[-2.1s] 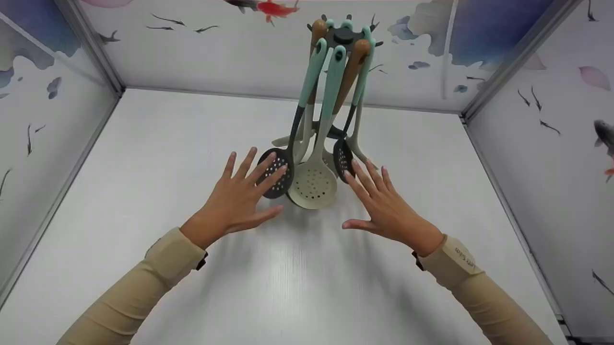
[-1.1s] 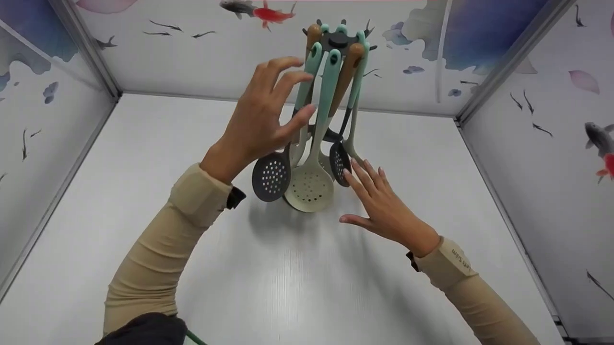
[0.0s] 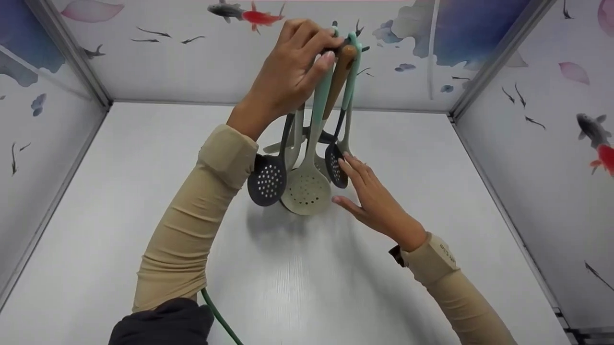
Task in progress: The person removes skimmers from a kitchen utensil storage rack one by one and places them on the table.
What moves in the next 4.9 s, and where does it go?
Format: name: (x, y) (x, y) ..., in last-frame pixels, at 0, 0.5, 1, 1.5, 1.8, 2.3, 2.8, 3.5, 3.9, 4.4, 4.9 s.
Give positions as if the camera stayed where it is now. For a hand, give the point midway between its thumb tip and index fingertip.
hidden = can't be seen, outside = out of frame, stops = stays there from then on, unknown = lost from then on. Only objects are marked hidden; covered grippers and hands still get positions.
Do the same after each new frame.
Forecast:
white skimmer with wooden handle: (327, 117) (327, 117) (327, 117) (323, 120) (323, 125) (326, 133) (332, 136) (338, 138) (348, 143) (360, 147) (369, 154)
right hand: (341, 181) (340, 139) (329, 126) (325, 130) (324, 135) (326, 139) (333, 139) (338, 138) (350, 141) (361, 143) (370, 147)

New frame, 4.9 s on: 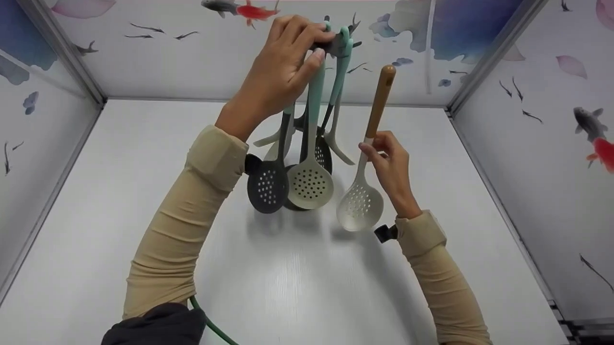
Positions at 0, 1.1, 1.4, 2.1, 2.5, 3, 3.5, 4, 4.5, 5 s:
white skimmer with wooden handle: (366, 151) (362, 165) (358, 171) (350, 181) (350, 185) (348, 185) (359, 214) stops
black skimmer with teal handle: (326, 118) (326, 118) (326, 118) (326, 118) (326, 118) (326, 118) (326, 118) (326, 118) (334, 120) (346, 124)
right hand: (367, 144) (367, 154) (363, 162) (351, 184) (353, 189) (354, 192) (364, 171) (354, 130) (339, 127) (346, 133)

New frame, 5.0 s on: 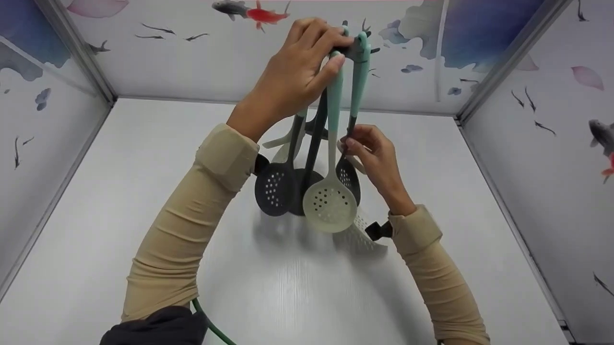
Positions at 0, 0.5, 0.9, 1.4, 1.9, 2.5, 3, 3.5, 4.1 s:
black skimmer with teal handle: (350, 129) (352, 129) (354, 129) (372, 130) (389, 146) (395, 170) (397, 176) (390, 182) (387, 187)
right hand: (351, 138) (353, 138) (355, 138) (372, 139) (391, 149) (398, 169) (401, 174) (392, 183) (388, 198)

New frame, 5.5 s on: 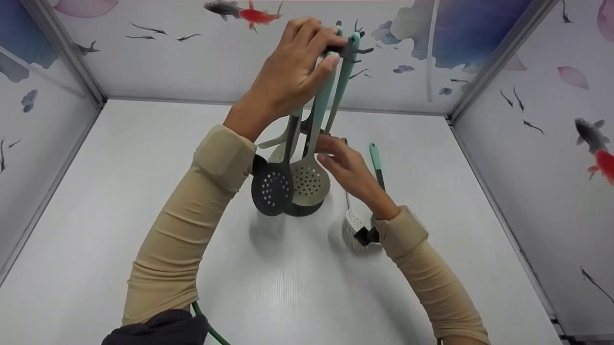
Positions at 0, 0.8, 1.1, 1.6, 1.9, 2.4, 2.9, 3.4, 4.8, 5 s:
beige skimmer with teal handle: (315, 136) (321, 144) (341, 145) (388, 148) (407, 154) (424, 168) (425, 181) (416, 191) hidden hidden
right hand: (322, 149) (325, 157) (341, 158) (388, 158) (408, 157) (428, 168) (427, 180) (421, 189) (394, 151) (381, 140)

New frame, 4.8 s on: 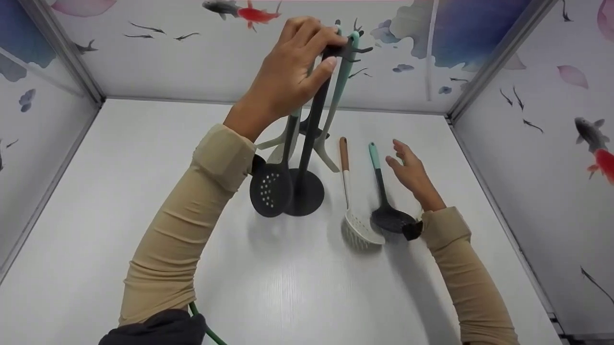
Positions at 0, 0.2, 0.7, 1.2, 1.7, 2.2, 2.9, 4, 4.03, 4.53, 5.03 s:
pale green skimmer with teal handle: (332, 113) (332, 113) (332, 113) (335, 116) (346, 120) (350, 120) (388, 130) (451, 157) (452, 160) (469, 185) (468, 185)
right hand: (394, 150) (381, 139) (343, 123) (337, 127) (344, 132) (348, 130) (386, 134) (451, 166) (452, 167) (465, 188) (465, 192)

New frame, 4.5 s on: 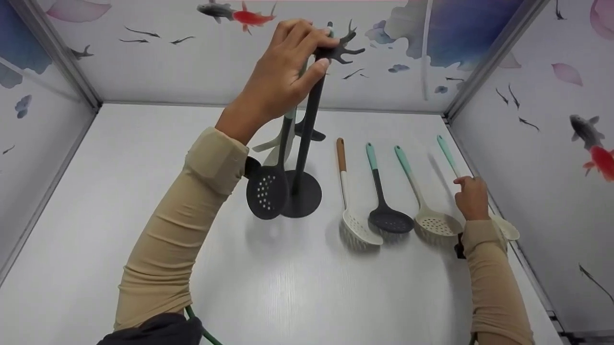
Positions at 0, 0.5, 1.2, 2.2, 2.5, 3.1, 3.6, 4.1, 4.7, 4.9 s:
pale green skimmer with teal handle: (463, 184) (463, 184) (451, 185) (446, 186) (466, 218) stops
left hand: (336, 57) (336, 57) (335, 56) (336, 56) (335, 54) (334, 54) (333, 55) (327, 49) (288, 106) (289, 121)
right hand: (462, 187) (462, 191) (443, 192) (443, 185) (424, 147) (361, 60) (345, 57) stops

